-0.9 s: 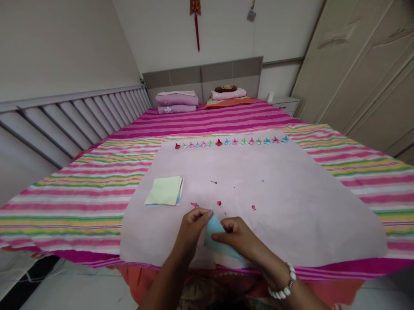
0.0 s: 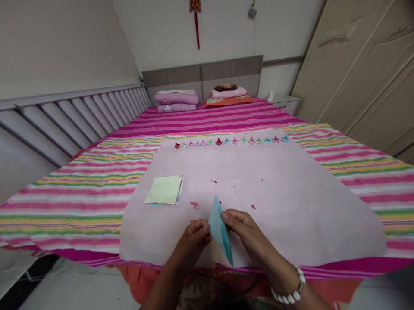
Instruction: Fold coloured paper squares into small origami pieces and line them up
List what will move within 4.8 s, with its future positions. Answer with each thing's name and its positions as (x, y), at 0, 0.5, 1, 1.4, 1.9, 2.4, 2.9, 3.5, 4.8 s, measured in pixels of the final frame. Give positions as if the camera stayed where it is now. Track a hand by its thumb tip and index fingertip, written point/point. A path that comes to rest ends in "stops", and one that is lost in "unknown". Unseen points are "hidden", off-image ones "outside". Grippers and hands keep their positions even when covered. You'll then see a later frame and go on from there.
light blue origami paper: (219, 229) (222, 226) (221, 225) (218, 234) (219, 227) (214, 212) (210, 215) (212, 215) (218, 211)
left hand: (212, 224)/(209, 234) (212, 224)/(209, 232) (219, 221)/(221, 218) (214, 228)/(218, 218) (213, 224)/(218, 217) (215, 227)/(215, 226) (215, 217)/(215, 225) (213, 213)/(212, 214) (219, 215)/(221, 218)
right hand: (221, 212)/(223, 230) (218, 221)/(221, 225) (219, 220)/(219, 227) (224, 227)/(214, 223) (223, 220)/(220, 217) (219, 221)/(222, 223) (215, 226)/(220, 233) (216, 225)/(222, 235) (223, 215)/(225, 218)

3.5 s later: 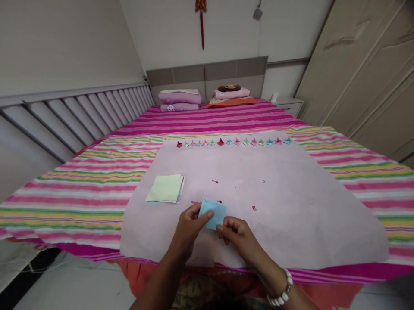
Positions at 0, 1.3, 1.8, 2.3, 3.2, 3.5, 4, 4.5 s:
left hand: (215, 212)/(213, 214) (220, 215)/(222, 217) (212, 215)/(210, 201) (213, 218)/(213, 217) (213, 217)/(221, 221) (217, 221)/(219, 225) (215, 222)/(211, 220) (213, 216)/(203, 193)
right hand: (217, 225)/(223, 235) (224, 215)/(226, 219) (222, 217)/(227, 225) (222, 219)/(224, 224) (220, 225)/(223, 228) (220, 225)/(224, 228) (226, 224)/(221, 226) (225, 217)/(230, 229)

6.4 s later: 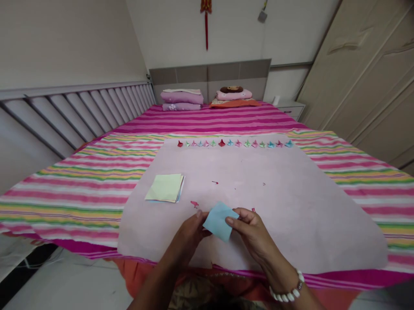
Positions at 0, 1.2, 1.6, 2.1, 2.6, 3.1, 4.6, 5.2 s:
light blue origami paper: (221, 221) (222, 226) (223, 226) (222, 226) (225, 230) (224, 234) (228, 228) (226, 229)
left hand: (208, 213)/(220, 214) (213, 220)/(221, 214) (212, 217)/(220, 219) (222, 224)/(214, 221) (222, 226)/(222, 223) (219, 221)/(217, 234) (223, 232)/(221, 241) (220, 231)/(220, 236)
right hand: (227, 218)/(229, 222) (230, 222)/(229, 218) (231, 223)/(228, 222) (230, 222)/(225, 214) (224, 220)/(227, 226) (224, 222)/(229, 231) (229, 216)/(230, 229) (227, 221)/(226, 229)

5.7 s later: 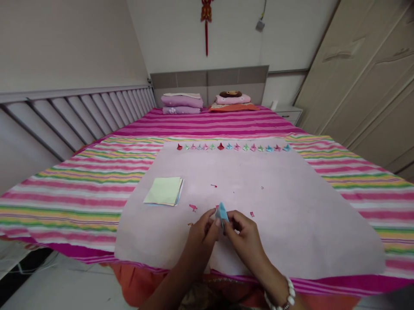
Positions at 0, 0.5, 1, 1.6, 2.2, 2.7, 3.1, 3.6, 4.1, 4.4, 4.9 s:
light blue origami paper: (222, 214) (217, 219) (218, 219) (216, 221) (222, 228) (221, 225) (225, 222) (222, 220) (221, 233) (220, 232) (219, 227)
left hand: (219, 220)/(219, 210) (217, 221)/(217, 207) (219, 223)/(213, 207) (214, 226)/(221, 208) (216, 219)/(222, 213) (218, 218)/(213, 205) (219, 224)/(216, 223) (221, 224)/(216, 229) (221, 225)/(221, 227) (219, 220)/(218, 226) (218, 222)/(213, 208)
right hand: (223, 220)/(220, 223) (225, 223)/(217, 220) (227, 221)/(217, 218) (228, 223)/(216, 216) (230, 222)/(221, 220) (217, 225)/(220, 221) (224, 218)/(227, 219) (222, 223)/(224, 216) (217, 231)/(224, 236) (215, 232)/(221, 237) (220, 227)/(222, 216)

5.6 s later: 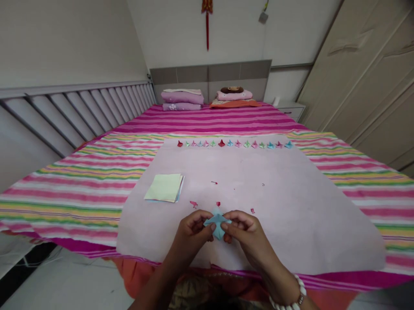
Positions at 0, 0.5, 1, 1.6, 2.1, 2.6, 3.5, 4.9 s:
left hand: (217, 224)/(216, 223) (211, 226)/(218, 225) (221, 226)/(211, 210) (216, 221)/(216, 232) (215, 224)/(211, 222) (217, 225)/(219, 216) (214, 225)/(220, 226) (217, 223)/(224, 224)
right hand: (221, 224)/(221, 220) (224, 226)/(225, 225) (222, 226)/(221, 212) (220, 220)/(226, 230) (220, 224)/(223, 224) (222, 223)/(223, 205) (219, 224)/(220, 228) (224, 216)/(224, 226)

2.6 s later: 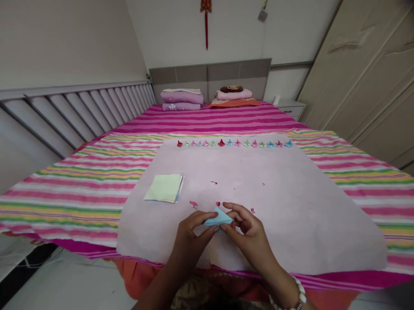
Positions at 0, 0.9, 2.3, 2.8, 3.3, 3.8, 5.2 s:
light blue origami paper: (219, 219) (218, 225) (222, 226) (222, 227) (222, 221) (222, 227) (220, 224)
left hand: (217, 226)/(218, 216) (214, 225)/(219, 226) (217, 223)/(224, 224) (217, 222)/(216, 221) (222, 224)/(218, 212) (214, 225)/(221, 227) (219, 219)/(219, 223)
right hand: (221, 223)/(223, 205) (219, 224)/(220, 228) (223, 216)/(224, 227) (219, 225)/(220, 224) (225, 225)/(219, 222) (223, 222)/(219, 218) (214, 229)/(222, 236)

